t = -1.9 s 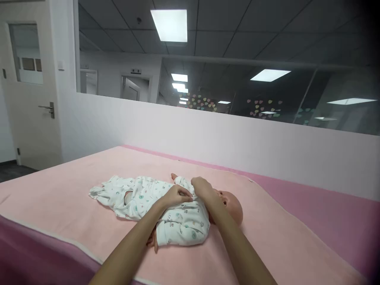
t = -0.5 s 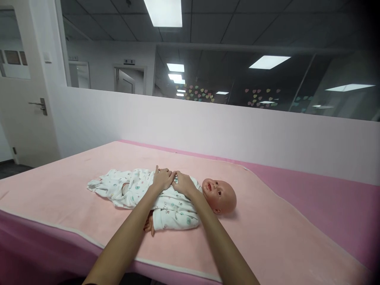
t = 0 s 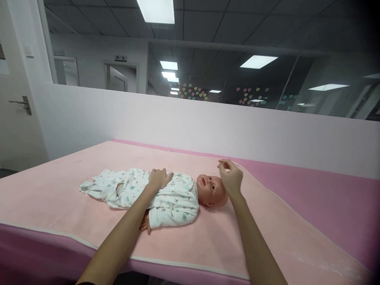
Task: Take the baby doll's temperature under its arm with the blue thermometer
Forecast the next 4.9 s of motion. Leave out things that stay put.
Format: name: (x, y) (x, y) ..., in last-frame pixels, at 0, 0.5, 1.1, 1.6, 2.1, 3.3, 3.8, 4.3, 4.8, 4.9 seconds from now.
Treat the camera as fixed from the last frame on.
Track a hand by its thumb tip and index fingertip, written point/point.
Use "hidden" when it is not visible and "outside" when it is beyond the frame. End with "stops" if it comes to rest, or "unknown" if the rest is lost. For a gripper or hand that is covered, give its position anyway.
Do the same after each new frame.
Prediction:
right hand: (221, 165)/(218, 162) (220, 176)/(217, 179) (221, 179)/(214, 179) (222, 180)/(215, 177) (222, 180)/(216, 177) (222, 180)/(216, 176) (222, 179)/(215, 179) unknown

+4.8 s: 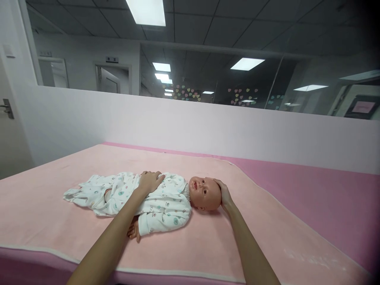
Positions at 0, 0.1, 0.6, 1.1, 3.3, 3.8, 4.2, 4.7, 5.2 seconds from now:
left hand: (164, 176)/(161, 177) (164, 176)/(161, 177) (163, 176)/(161, 174) (166, 177)/(164, 175) (179, 185)/(187, 182) (176, 186)/(179, 188) (178, 188)/(179, 189) (180, 184)/(183, 185) (180, 190)/(185, 184)
right hand: (213, 178)/(206, 178) (213, 178)/(206, 178) (212, 178)/(206, 178) (226, 177)/(222, 177) (220, 232)/(215, 228) (180, 187)/(177, 187) (183, 196)/(176, 186) (182, 189)/(177, 186) (182, 188)/(177, 185)

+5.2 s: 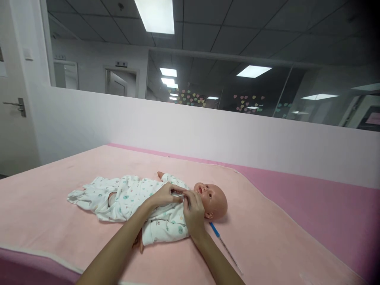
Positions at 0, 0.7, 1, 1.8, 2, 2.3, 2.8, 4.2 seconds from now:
left hand: (186, 199)/(191, 192) (182, 194)/(189, 192) (182, 192)/(186, 192) (183, 196)/(186, 194) (184, 197)/(186, 194) (173, 192)/(175, 188) (170, 196)/(173, 191) (170, 199)/(172, 188)
right hand: (188, 197)/(183, 193) (186, 197)/(183, 193) (186, 196)/(183, 192) (189, 197)/(183, 193) (188, 196)/(183, 194) (182, 198)/(180, 195) (172, 195)/(172, 196) (175, 194)/(172, 194)

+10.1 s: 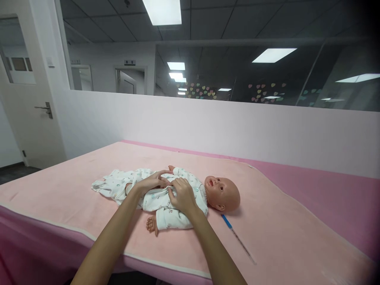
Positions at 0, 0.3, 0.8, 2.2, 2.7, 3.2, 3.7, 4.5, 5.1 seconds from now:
right hand: (170, 188)/(171, 189) (170, 185)/(170, 186) (171, 187)/(171, 186) (170, 187)/(170, 186) (173, 186)/(169, 185) (174, 186)/(170, 183) (173, 186)/(169, 183) (170, 188)/(168, 181) (169, 188)/(168, 180)

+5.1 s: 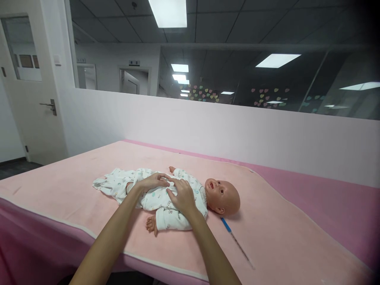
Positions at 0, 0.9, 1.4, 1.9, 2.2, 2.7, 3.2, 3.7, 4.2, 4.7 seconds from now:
blue-tipped thermometer: (237, 241) (237, 241) (237, 241) (237, 241) (237, 241) (215, 212) (193, 183) (186, 173) (196, 170) (249, 174)
left hand: (170, 185)/(173, 181) (169, 184)/(173, 179) (168, 194)/(174, 182) (169, 192)/(175, 182) (171, 190)/(174, 182) (166, 170)/(162, 179) (179, 183)/(179, 174) (174, 176)/(175, 170) (179, 181)/(179, 175) (178, 180)/(176, 184)
right hand: (170, 189)/(169, 180) (173, 187)/(169, 182) (174, 189)/(169, 183) (174, 189)/(169, 182) (180, 188)/(176, 182) unknown

